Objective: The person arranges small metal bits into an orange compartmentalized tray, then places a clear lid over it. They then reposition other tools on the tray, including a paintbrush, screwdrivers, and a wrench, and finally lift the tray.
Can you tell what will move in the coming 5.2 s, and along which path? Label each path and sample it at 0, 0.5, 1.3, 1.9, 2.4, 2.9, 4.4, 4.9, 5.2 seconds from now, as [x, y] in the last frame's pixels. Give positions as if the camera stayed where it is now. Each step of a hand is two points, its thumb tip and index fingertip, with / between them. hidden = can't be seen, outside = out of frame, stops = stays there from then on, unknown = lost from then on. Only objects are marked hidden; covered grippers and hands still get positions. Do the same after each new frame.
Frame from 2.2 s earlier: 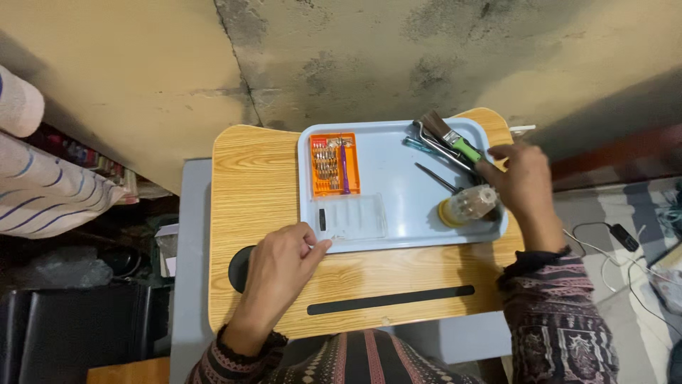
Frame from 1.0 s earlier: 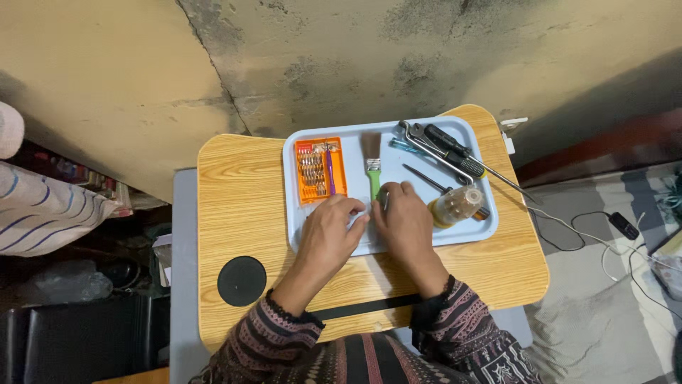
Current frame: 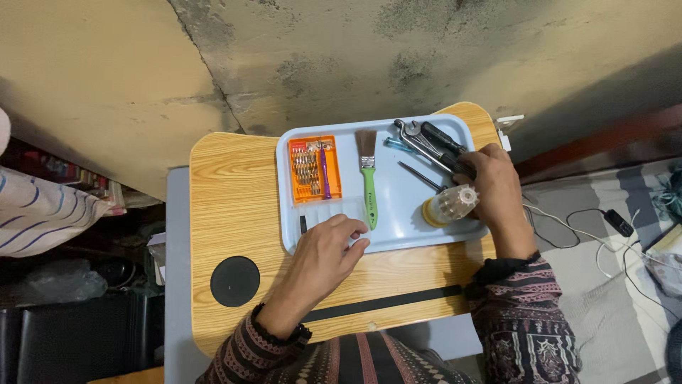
black and yellow screwdriver: [450, 157] [441, 145] [380, 178] [374, 176] stops
clear bottle with yellow base: [449, 205] [449, 205] [449, 205] [449, 205] [449, 205] [442, 212] [393, 222] stops
amber-handled screwdriver: [428, 181] [428, 181] [428, 181] [428, 181] [428, 181] [428, 181] [401, 179] [380, 169] [380, 169]
left hand: [366, 241]/[361, 230] [358, 244]/[353, 234] [361, 249]/[356, 238] [363, 248]/[357, 235] [374, 249]/[370, 237] [373, 250]/[367, 243] [342, 238]/[334, 231] [344, 240]/[337, 232] [347, 241]/[341, 233]
right hand: [458, 180]/[463, 157] [438, 174]/[450, 152] [377, 190]/[385, 178] [370, 193]/[385, 168] [455, 214]/[482, 170] [432, 227]/[444, 198] [404, 194]/[412, 180] [402, 176]/[402, 167] [436, 169]/[440, 161]

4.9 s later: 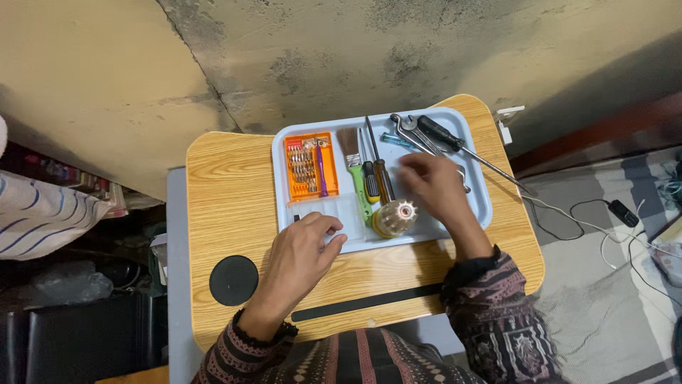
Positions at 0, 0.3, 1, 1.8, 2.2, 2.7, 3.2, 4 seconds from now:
offset ring wrench: [420, 144] [423, 150] [408, 178] [395, 168] stops
open-ended wrench: [428, 144] [428, 144] [428, 144] [427, 156] [419, 146] [417, 154] stops
long black screwdriver: [466, 150] [466, 150] [466, 150] [466, 150] [466, 150] [463, 150] [490, 161] [446, 160]
right hand: [401, 172]/[401, 162] [435, 163]/[439, 155] [427, 196]/[425, 189] [439, 175]/[442, 169] [413, 163]/[415, 160] [475, 163]/[481, 151] [516, 159]/[510, 157] [433, 148]/[437, 146]

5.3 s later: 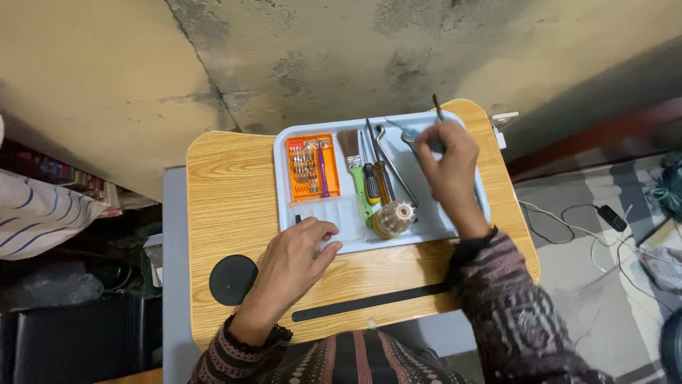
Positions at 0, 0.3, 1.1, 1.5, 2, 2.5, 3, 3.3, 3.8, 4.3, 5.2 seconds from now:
clear bottle with yellow base: [393, 219] [393, 219] [393, 219] [393, 219] [393, 219] [393, 219] [393, 219] [460, 160] [450, 126] [440, 135] [440, 135]
long black screwdriver: [442, 119] [442, 119] [423, 163] [412, 159] [428, 165] [423, 167] stops
small teal screwdriver: [411, 133] [399, 158] stops
left hand: [338, 244]/[332, 234] [332, 242]/[327, 232] [324, 234]/[317, 226] [330, 236]/[323, 226] [331, 237]/[324, 227] [334, 238]/[328, 228] [329, 236]/[322, 227] [324, 236]/[317, 228] [309, 236]/[302, 224] [314, 246]/[307, 234] [354, 333]/[346, 319]
right hand: [421, 141]/[426, 137] [403, 172]/[411, 166] [423, 178]/[431, 164] [419, 175]/[421, 163] [424, 181]/[434, 168] [447, 206]/[441, 174] [380, 238]/[397, 203] [437, 180]/[461, 159] [433, 142]/[457, 121] [447, 183]/[462, 160] [414, 258]/[418, 247]

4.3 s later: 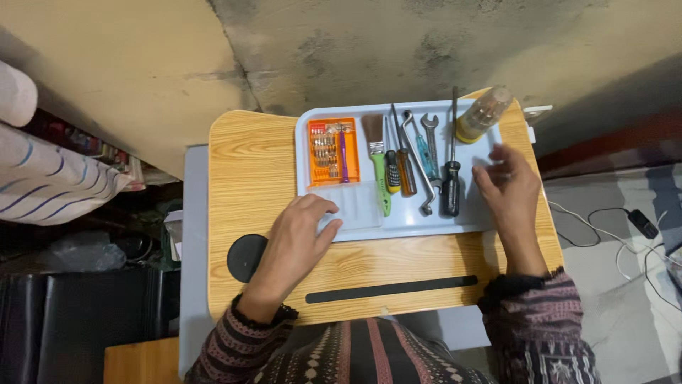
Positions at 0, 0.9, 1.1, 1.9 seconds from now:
left hand: [338, 222]/[331, 209] [371, 310]/[363, 296] [367, 322]/[360, 306] [344, 323]/[336, 291]
right hand: [475, 170]/[494, 148] [436, 243]/[441, 232] [429, 255]/[435, 246] [452, 281]/[453, 269]

